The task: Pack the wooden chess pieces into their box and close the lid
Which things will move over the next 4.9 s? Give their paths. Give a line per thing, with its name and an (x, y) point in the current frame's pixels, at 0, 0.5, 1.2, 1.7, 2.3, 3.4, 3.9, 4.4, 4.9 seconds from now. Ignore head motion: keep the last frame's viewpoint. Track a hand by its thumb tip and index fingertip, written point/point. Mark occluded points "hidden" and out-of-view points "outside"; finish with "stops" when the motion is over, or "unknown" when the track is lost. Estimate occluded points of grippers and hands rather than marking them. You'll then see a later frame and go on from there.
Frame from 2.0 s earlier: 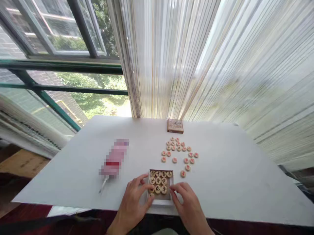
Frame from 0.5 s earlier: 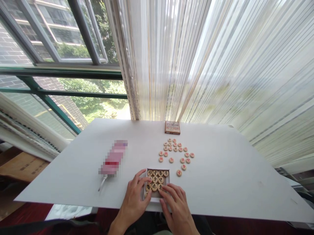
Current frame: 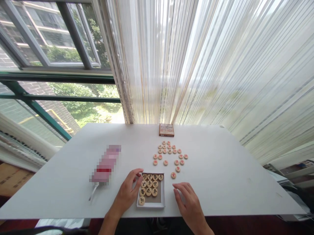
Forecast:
round wooden chess piece with black character: (170, 151) (170, 151) (170, 151) (170, 154) (171, 152) (174, 188) (173, 184) (172, 184) (163, 187)
left hand: (142, 177)/(144, 171) (141, 180)/(144, 173) (141, 179)/(144, 173) (141, 179)/(144, 173) (141, 179)/(144, 173) (141, 179)/(144, 173) (142, 178)/(144, 173) (141, 177)/(143, 172) (159, 190)/(159, 184)
right hand: (178, 191)/(172, 186) (168, 198)/(164, 188) (171, 157)/(168, 151) (171, 156)/(168, 155) (172, 155)/(170, 153) (175, 191)/(171, 186) (174, 188)/(170, 179) (174, 188)/(169, 181) (165, 191)/(160, 180)

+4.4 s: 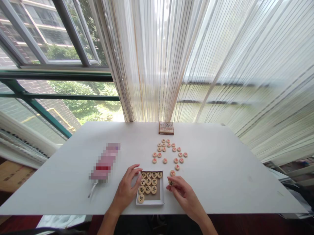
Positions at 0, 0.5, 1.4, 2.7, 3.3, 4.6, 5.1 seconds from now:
round wooden chess piece with black character: (171, 183) (161, 185) (148, 177) (156, 183) (156, 183) (159, 183) (160, 182)
left hand: (140, 176)/(142, 170) (157, 189)/(158, 182) (147, 179)/(147, 175) (155, 187)/(157, 179) (154, 186)/(158, 180) (158, 185)/(161, 182) (149, 179)/(153, 177)
right hand: (173, 186)/(167, 179) (163, 189)/(158, 179) (165, 188)/(161, 187) (166, 187)/(162, 186) (166, 187)/(162, 186) (170, 190)/(160, 185) (170, 190)/(159, 184)

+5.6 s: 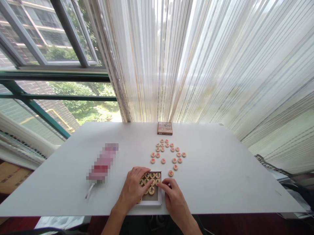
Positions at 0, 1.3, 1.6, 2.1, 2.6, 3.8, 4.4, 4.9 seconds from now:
round wooden chess piece with black character: (158, 149) (158, 149) (158, 149) (157, 148) (154, 149) (147, 150) (145, 152) (157, 180)
left hand: (151, 180)/(151, 171) (153, 148)/(155, 146) (156, 144)/(158, 143) (159, 147)/(156, 147) (156, 148)/(152, 148) (148, 150)/(149, 148) (148, 154)/(148, 150) (159, 185)/(160, 177)
right hand: (168, 191)/(157, 184) (168, 187)/(162, 184) (168, 187)/(162, 184) (168, 187)/(161, 185) (168, 187)/(161, 185) (168, 188)/(161, 185) (167, 187)/(162, 183) (166, 183)/(164, 182)

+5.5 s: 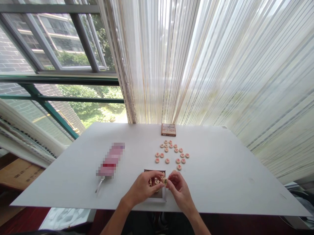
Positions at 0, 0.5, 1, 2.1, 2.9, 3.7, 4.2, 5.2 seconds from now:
left hand: (163, 184)/(164, 176) (154, 191)/(157, 171) (155, 185)/(158, 172) (165, 179)/(166, 177) (145, 175)/(147, 171) (143, 179)/(146, 172) (146, 189)/(148, 173) (143, 187)/(148, 172)
right hand: (169, 181)/(170, 179) (171, 179)/(167, 177) (168, 182)/(167, 173) (168, 183)/(167, 175) (169, 181)/(167, 177) (170, 180)/(166, 175) (166, 182)/(165, 178) (165, 184)/(163, 178)

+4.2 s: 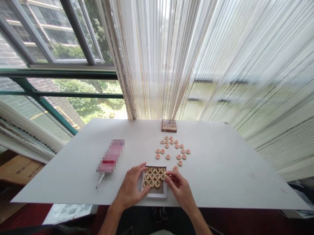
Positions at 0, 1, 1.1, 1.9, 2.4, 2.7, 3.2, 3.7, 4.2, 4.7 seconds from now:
round wooden chess piece with black character: (166, 177) (166, 178) (163, 182) (163, 185) (163, 184) stops
left hand: (147, 185)/(148, 169) (144, 183)/(148, 168) (145, 183)/(148, 169) (146, 181)/(148, 168) (145, 180)/(147, 168) (145, 180)/(147, 170) (145, 179)/(147, 170) (161, 181)/(160, 178) (163, 182)/(167, 179) (163, 184)/(166, 180)
right hand: (167, 178)/(166, 174) (166, 181)/(164, 175) (164, 183)/(161, 178) (163, 189)/(163, 187) (166, 190)/(164, 186) (165, 191)/(165, 187) (164, 189)/(164, 186) (165, 186)/(164, 175) (171, 179)/(170, 175) (173, 178)/(171, 174)

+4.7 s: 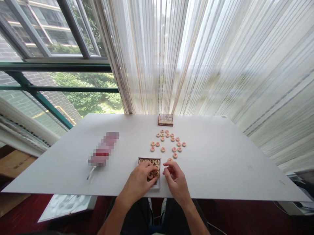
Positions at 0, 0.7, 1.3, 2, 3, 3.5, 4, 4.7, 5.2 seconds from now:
round wooden chess piece with black character: (158, 135) (158, 135) (158, 135) (158, 134) (156, 167) (161, 172) (161, 170) (162, 167) (156, 169)
left hand: (156, 176)/(159, 171) (151, 178)/(153, 170) (141, 148)/(142, 145) (161, 136)/(161, 133) (156, 173)/(156, 164) (147, 172)/(148, 163) (140, 189)/(142, 160) (147, 170)/(149, 163) (151, 174)/(154, 167)
right hand: (166, 169)/(165, 165) (159, 173)/(159, 169) (162, 171)/(160, 172) (165, 168)/(164, 170) (163, 172)/(162, 172) (163, 172)/(163, 169) (162, 172)/(162, 167) (164, 170)/(163, 164) (158, 173)/(156, 166)

